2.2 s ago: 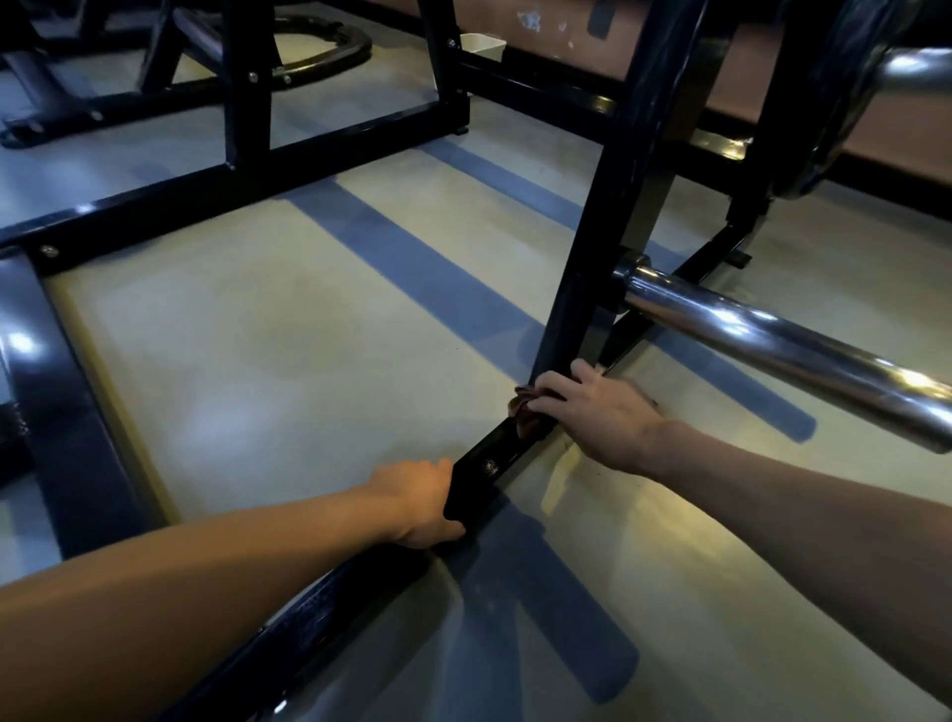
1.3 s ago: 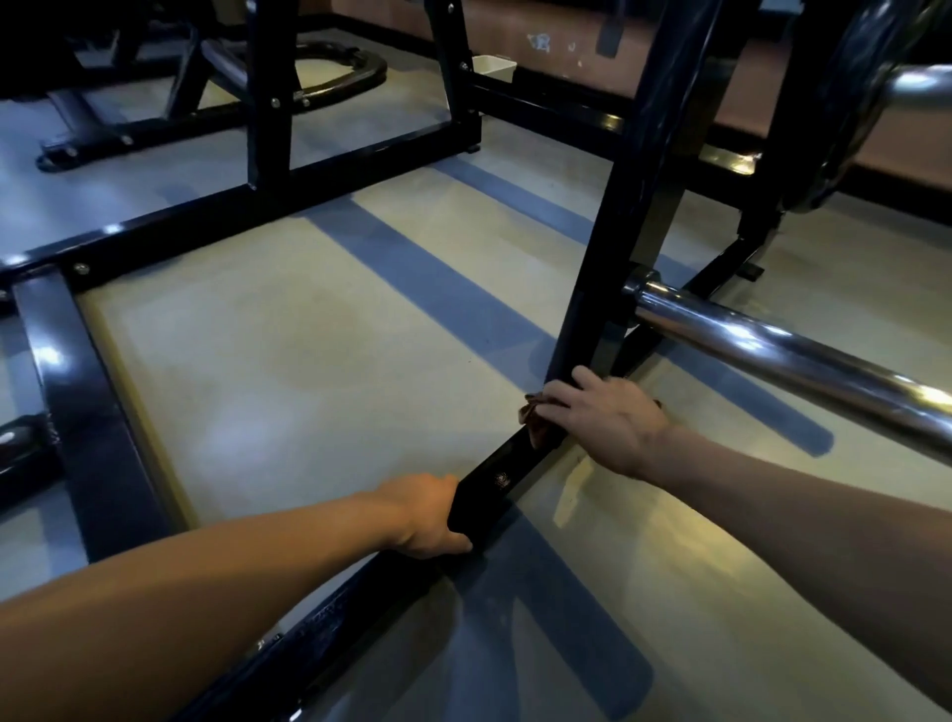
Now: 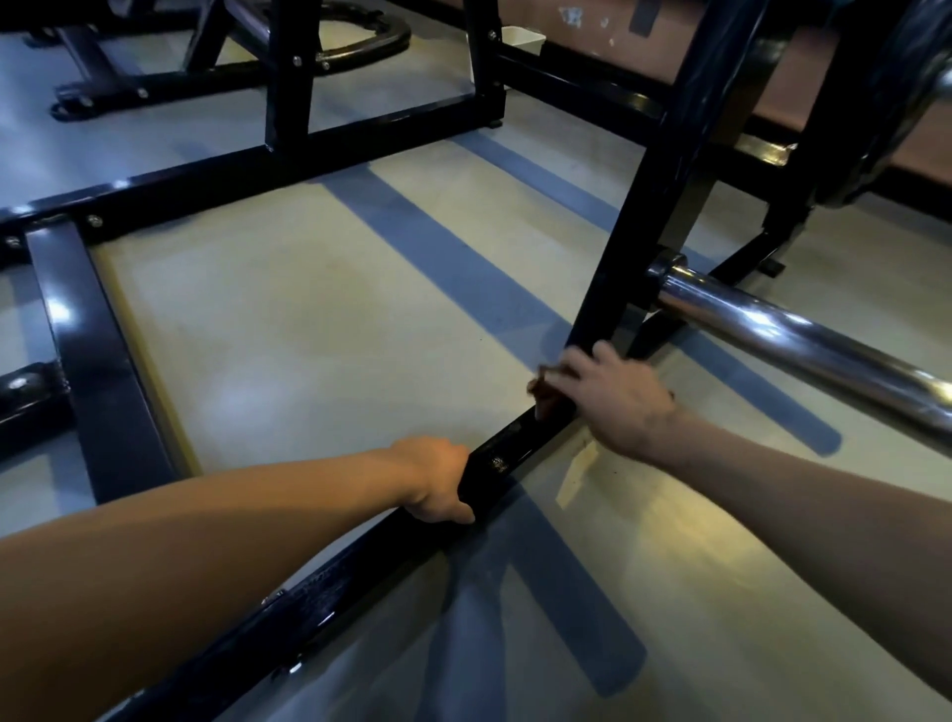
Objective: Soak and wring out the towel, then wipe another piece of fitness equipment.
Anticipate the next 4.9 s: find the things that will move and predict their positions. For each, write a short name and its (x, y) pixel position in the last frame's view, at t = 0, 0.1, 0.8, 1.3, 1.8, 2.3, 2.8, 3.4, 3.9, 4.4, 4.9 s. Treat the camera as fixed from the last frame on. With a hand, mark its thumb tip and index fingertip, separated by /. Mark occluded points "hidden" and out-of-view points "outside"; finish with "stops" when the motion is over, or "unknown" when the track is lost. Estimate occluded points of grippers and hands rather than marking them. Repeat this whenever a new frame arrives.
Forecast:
brown towel: (547, 390) (568, 304) (551, 412) (554, 402) (502, 404) (507, 431) (565, 348) (549, 399) (544, 381) (552, 346) (578, 305)
left hand: (478, 514)/(459, 474) (479, 513)/(460, 476) (484, 506)/(457, 474) (509, 342)/(509, 364) (487, 370)/(491, 387) (506, 396)/(506, 417) (492, 516)/(475, 458) (473, 515)/(448, 478) stops
right hand: (588, 395)/(545, 360) (600, 333)/(579, 287) (589, 428)/(551, 398) (534, 373)/(520, 407) (492, 437)/(500, 384) (532, 464)/(512, 413) (621, 378)/(569, 337) (609, 396)/(548, 377) (579, 382)/(535, 356) (586, 359)/(556, 329) (613, 327)/(580, 287)

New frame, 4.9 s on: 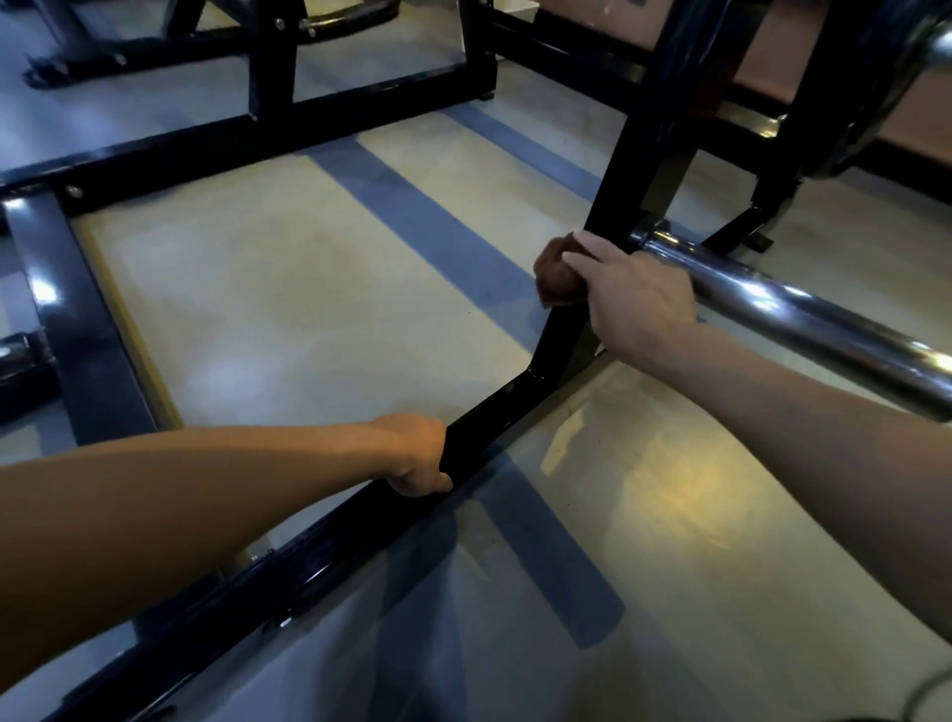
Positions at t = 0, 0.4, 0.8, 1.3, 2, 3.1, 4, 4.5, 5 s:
brown towel: (561, 272) (566, 274) (546, 383) (555, 326) (575, 234) (614, 156) (618, 119) (566, 238) (538, 316)
right hand: (595, 294)/(563, 254) (606, 299)/(570, 250) (583, 374)/(532, 364) (600, 327)/(547, 298) (603, 271)/(584, 222) (654, 181)/(636, 128) (656, 149)/(644, 96) (595, 276)/(581, 230) (572, 346)/(546, 303)

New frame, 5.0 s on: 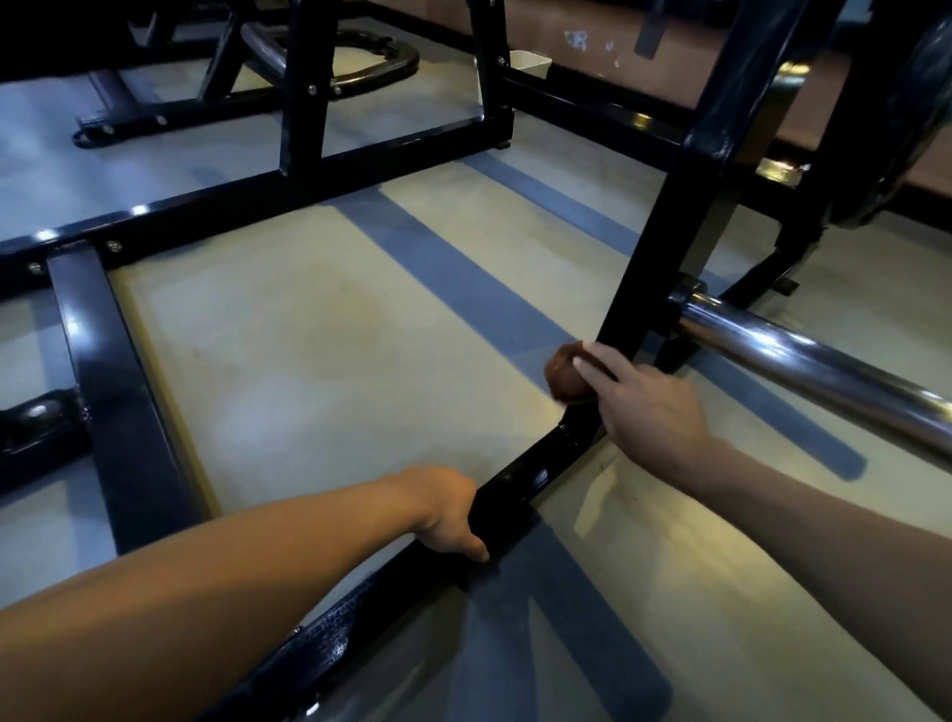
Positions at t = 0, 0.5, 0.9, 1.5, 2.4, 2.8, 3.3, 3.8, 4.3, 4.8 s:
brown towel: (571, 374) (557, 409) (542, 360) (495, 274) (653, 180) (666, 237) (630, 275) (652, 204) (724, 54) (726, 13)
left hand: (491, 555)/(460, 520) (487, 401)/(486, 424) (527, 296)/(539, 328) (460, 248)/(470, 247) (639, 166)/(659, 161) (647, 221)/(671, 221) (606, 252)/(658, 268) (607, 240)/(636, 265) (605, 262)/(650, 266) (611, 262)/(649, 261)
right hand: (607, 404)/(579, 360) (540, 395)/(526, 403) (532, 344)/(519, 313) (490, 239)/(493, 245) (649, 189)/(655, 135) (678, 257)/(676, 212) (649, 308)/(637, 266) (685, 229)/(672, 182) (760, 97)/(761, 22) (780, 62)/outside

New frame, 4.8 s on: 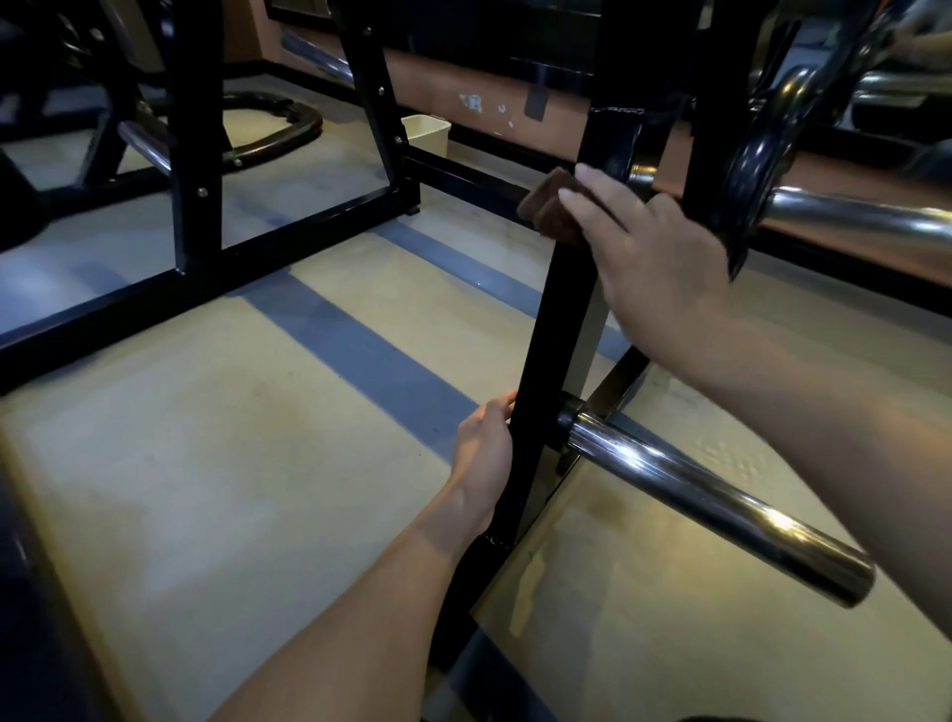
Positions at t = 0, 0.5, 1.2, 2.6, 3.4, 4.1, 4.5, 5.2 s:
brown towel: (556, 207) (536, 257) (573, 157) (527, 250) (509, 333) (556, 197) (588, 172) (499, 386)
left hand: (499, 401)/(533, 397) (499, 402)/(534, 394) (499, 404)/(534, 398) (494, 402)/(529, 394) (502, 409)/(535, 403) (503, 408)/(536, 403) (505, 405)/(534, 403) (483, 345)/(494, 376)
right hand: (607, 244)/(578, 182) (571, 295)/(550, 242) (598, 194)/(598, 137) (556, 274)/(546, 226) (543, 357)/(520, 314) (576, 232)/(577, 181) (604, 209)/(614, 157) (488, 390)/(504, 349)

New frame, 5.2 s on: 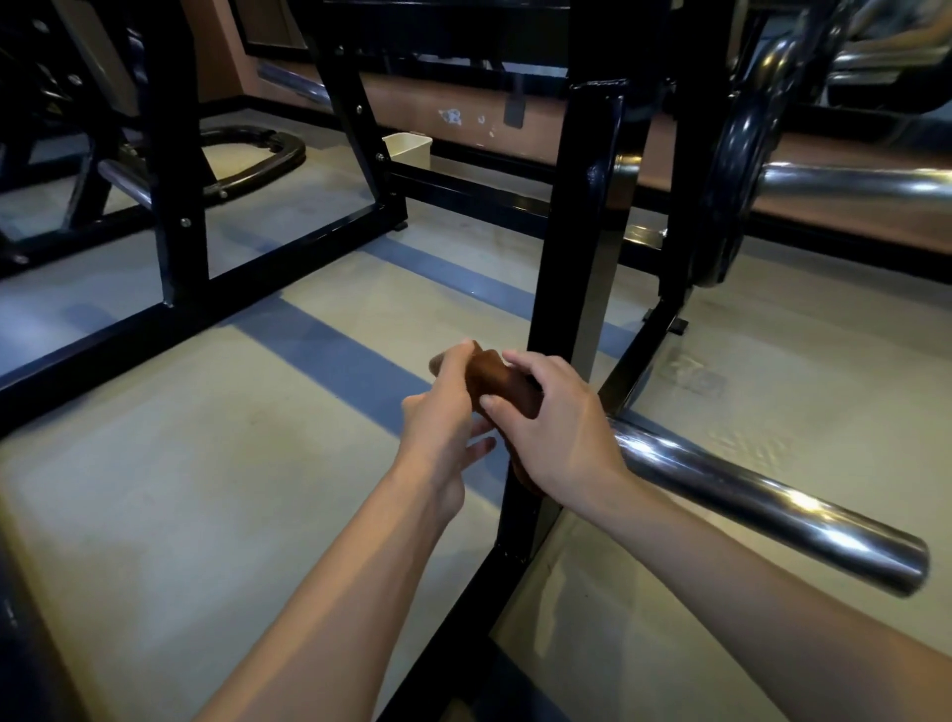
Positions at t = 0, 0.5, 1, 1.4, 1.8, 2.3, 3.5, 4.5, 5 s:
brown towel: (498, 387) (459, 400) (480, 400) (439, 409) (477, 392) (488, 417) (421, 426) (427, 444) (428, 462)
left hand: (478, 345)/(492, 378) (419, 372)/(458, 359) (437, 362)/(473, 393) (417, 362)/(460, 378) (393, 386)/(443, 397) (416, 396)/(447, 407) (380, 379)/(391, 371) (344, 344)/(385, 412) (389, 409)/(399, 382)
right hand: (487, 392)/(501, 347) (478, 373)/(474, 419) (491, 353)/(476, 378) (462, 397)/(451, 403) (536, 341)/(490, 333) (543, 334)/(500, 333) (459, 409)/(442, 398) (470, 359)/(422, 384) (449, 395)/(440, 419)

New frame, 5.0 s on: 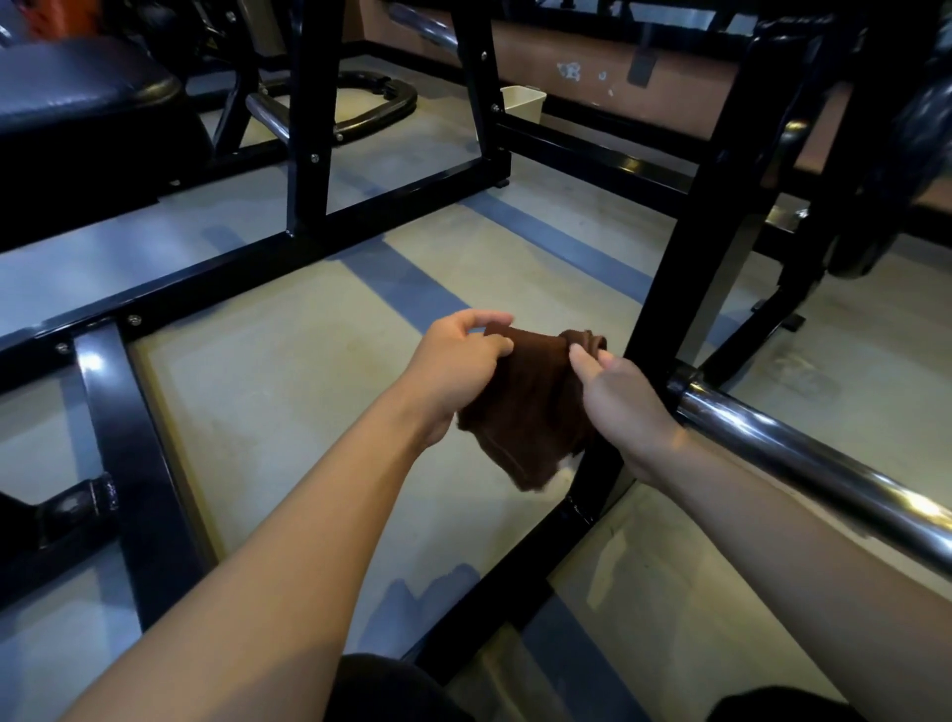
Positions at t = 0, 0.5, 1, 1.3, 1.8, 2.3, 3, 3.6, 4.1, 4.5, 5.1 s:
brown towel: (530, 399) (518, 392) (543, 418) (556, 390) (567, 404) (559, 410) (576, 392) (594, 374) (590, 395) (578, 382) (576, 361)
left hand: (503, 344)/(514, 320) (458, 351)/(475, 323) (477, 391)/(499, 354) (508, 350)/(499, 363) (497, 349)/(523, 361) (509, 364)/(514, 363) (536, 357)/(545, 374) (553, 373)/(559, 358) (559, 314)/(576, 337) (562, 346)/(566, 365) (565, 328)/(589, 345)
right hand: (561, 340)/(545, 363) (587, 341)/(593, 336) (584, 399)/(566, 367) (599, 363)/(604, 369) (616, 375)/(595, 366) (581, 412)/(575, 369) (599, 357)/(619, 391) (635, 341)/(643, 325) (595, 363)/(584, 369) (598, 356)/(591, 350) (567, 382)/(599, 305)

